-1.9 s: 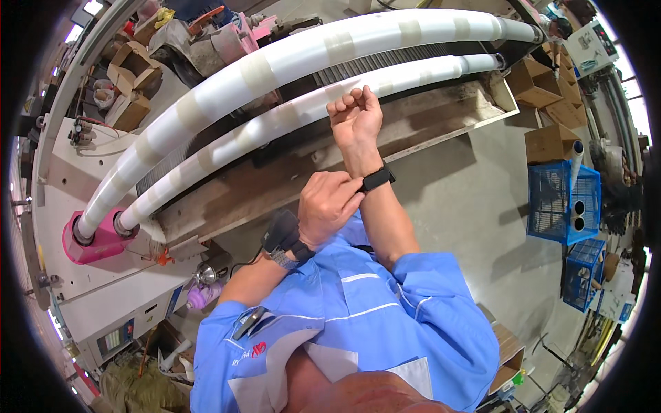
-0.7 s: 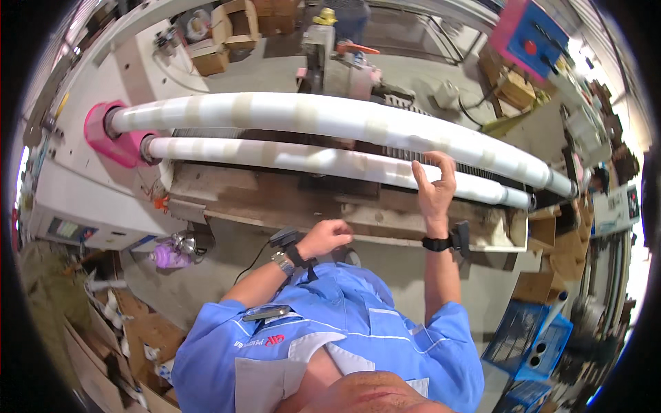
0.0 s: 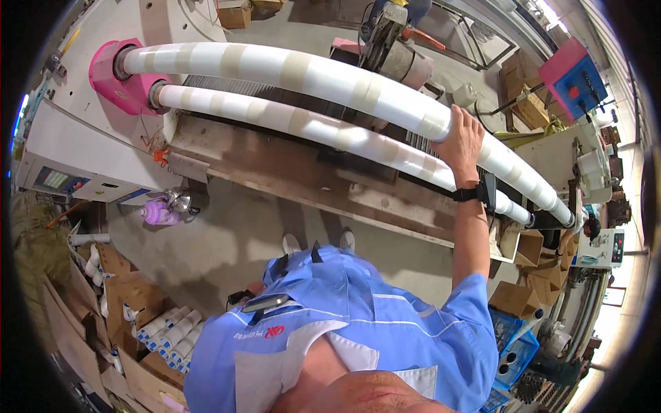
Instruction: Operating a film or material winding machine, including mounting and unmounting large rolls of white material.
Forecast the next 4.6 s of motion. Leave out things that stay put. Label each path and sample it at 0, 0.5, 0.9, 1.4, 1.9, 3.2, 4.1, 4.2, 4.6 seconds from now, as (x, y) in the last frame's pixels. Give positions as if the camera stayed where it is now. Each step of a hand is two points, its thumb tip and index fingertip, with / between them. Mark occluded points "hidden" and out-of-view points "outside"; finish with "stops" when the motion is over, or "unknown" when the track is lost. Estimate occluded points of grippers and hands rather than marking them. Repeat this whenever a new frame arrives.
left hand: (267, 285)/(266, 284) (258, 243)/(259, 244) (261, 273)/(259, 271) (267, 251)/(266, 255) (274, 258)/(272, 261) unknown
right hand: (438, 141)/(454, 105) (403, 129)/(416, 92) (397, 127)/(411, 90) (397, 125)/(411, 88) (400, 127)/(413, 93) (367, 113)/(372, 66) (349, 93)/(357, 63) (351, 92)/(359, 63) (348, 99)/(352, 74)

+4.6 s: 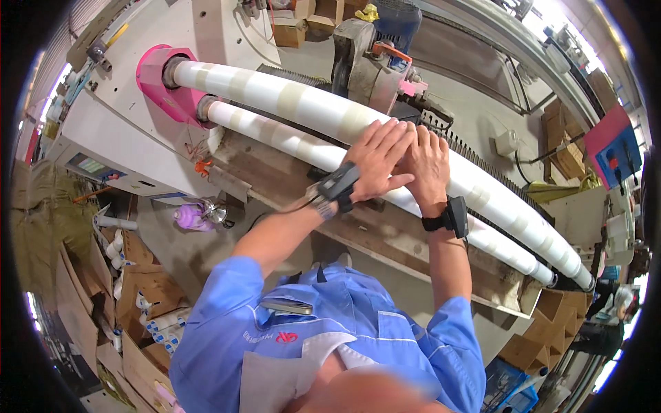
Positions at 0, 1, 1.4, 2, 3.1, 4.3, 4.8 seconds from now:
thin long white film roll: (341, 162) (341, 162) (341, 162) (341, 162) (341, 162) (352, 168) (378, 181)
left hand: (410, 178)/(408, 136) (425, 160)/(422, 124) (424, 164)/(420, 125) (426, 171)/(423, 127) (403, 168)/(409, 128) (349, 162)/(350, 167) (388, 190)/(387, 202)
right hand: (404, 154)/(412, 130) (414, 155)/(421, 137) (413, 154)/(422, 130) (418, 146)/(426, 129) (412, 163)/(427, 127) unknown

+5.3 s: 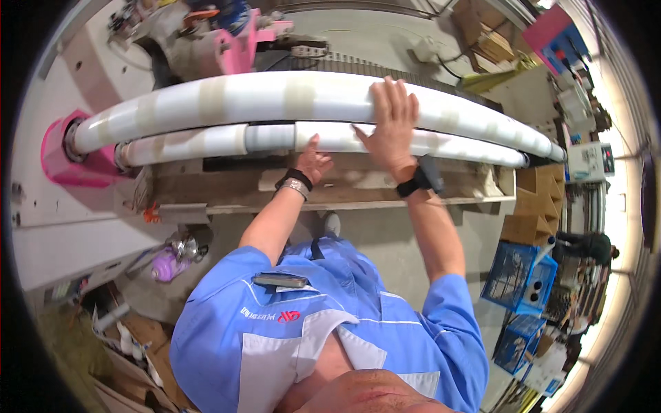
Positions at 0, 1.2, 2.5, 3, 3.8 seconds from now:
thin long white film roll: (341, 137) (377, 148) hidden hidden (423, 158)
left hand: (317, 137)/(324, 145) (355, 151)/(359, 138) (360, 158)/(357, 144) (362, 148)/(357, 135) (392, 156)/(387, 141)
right hand: (360, 130)/(374, 89) (382, 157)/(378, 143) (421, 156)/(417, 147) (393, 153)/(390, 143) (428, 155)/(422, 143)

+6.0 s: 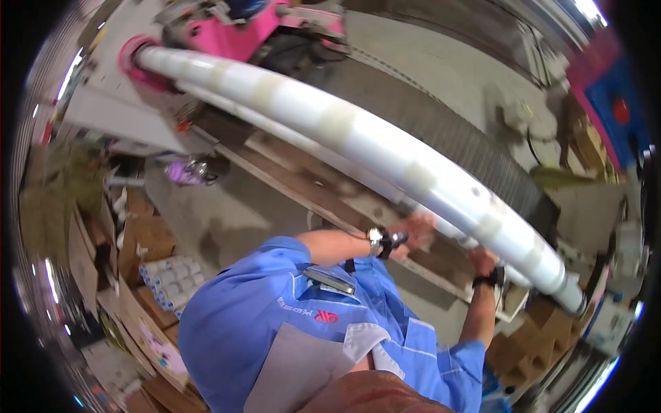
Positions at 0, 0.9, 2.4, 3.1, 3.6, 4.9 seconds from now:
thick long white film roll: (367, 145) (367, 145) (248, 81) (268, 93) (334, 123) (371, 142)
thin long white film roll: (362, 178) (308, 129) (317, 130) (357, 156) stops
left hand: (407, 253)/(425, 238) (239, 97)/(249, 100) (198, 71)/(212, 69) (217, 130)/(224, 124) (275, 116)/(295, 81) (295, 127)/(304, 81)
right hand: (468, 246)/(475, 239) (280, 143)/(285, 112) (292, 145)/(304, 115) (287, 173)/(301, 155) (411, 173)/(427, 149) (456, 181)/(478, 180)

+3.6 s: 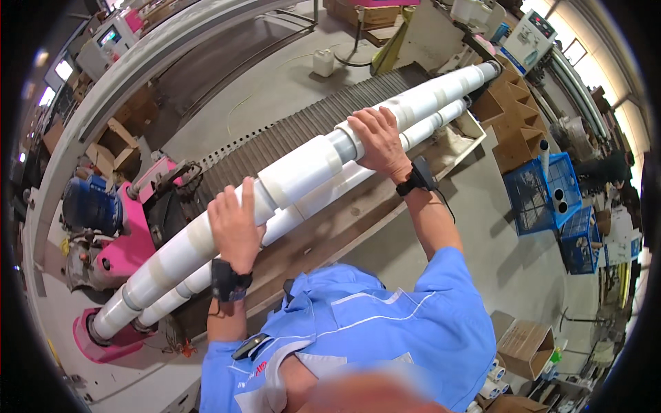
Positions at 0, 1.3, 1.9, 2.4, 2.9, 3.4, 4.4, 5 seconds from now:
thick long white film roll: (297, 173) (325, 157) (292, 174) (246, 196) (241, 190) (255, 168) (205, 221) (215, 212)
left hand: (257, 222)/(248, 180) (280, 208)/(254, 173) (285, 204)/(254, 174) (283, 203)/(246, 178) (273, 194)/(237, 182) (286, 206)/(243, 175) (148, 259)/(141, 264) (151, 254)/(145, 256)
right hand: (359, 144)/(352, 121) (378, 117)/(383, 103) (383, 111)/(383, 99) (384, 107)/(380, 97) (370, 106)/(371, 94) (376, 111)/(378, 92) (268, 164)/(269, 149) (277, 156)/(278, 143)

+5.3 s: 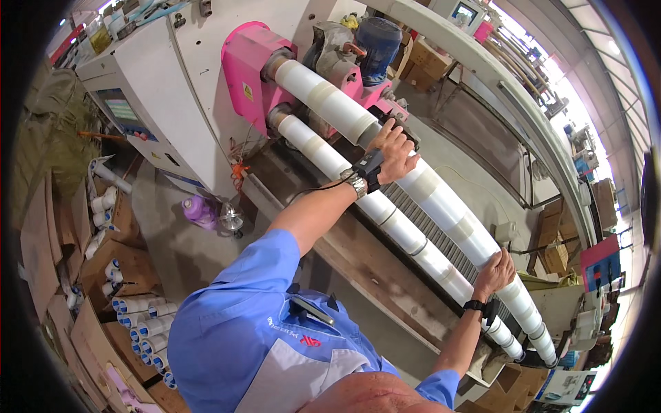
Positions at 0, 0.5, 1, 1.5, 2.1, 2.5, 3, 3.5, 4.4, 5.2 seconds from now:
thick long white film roll: (449, 215) (453, 217) (453, 218) (452, 220) (452, 219) (488, 257) (493, 261) (470, 273) (534, 342) (528, 352)
short white film roll: (545, 349) (545, 349) (545, 349) (545, 349) (545, 349) (545, 349) (545, 349) (545, 349) (544, 356) (544, 384)
left hand: (417, 158)/(409, 149) (417, 160)/(412, 149) (420, 164)/(414, 150) (420, 172)/(418, 151) (390, 188)/(390, 156) (405, 166)/(413, 177) (408, 158)/(402, 152) (395, 179)/(395, 155) (497, 247)/(478, 231) (535, 339)/(527, 324)
right hand: (500, 254)/(504, 250) (502, 256)/(506, 252) (503, 260)/(508, 256) (502, 265)/(509, 258) (476, 261)/(500, 254) (396, 339)/(400, 334) (421, 400)/(417, 397) (522, 379)/(518, 369) (550, 359)/(546, 351) (549, 387)/(546, 385)

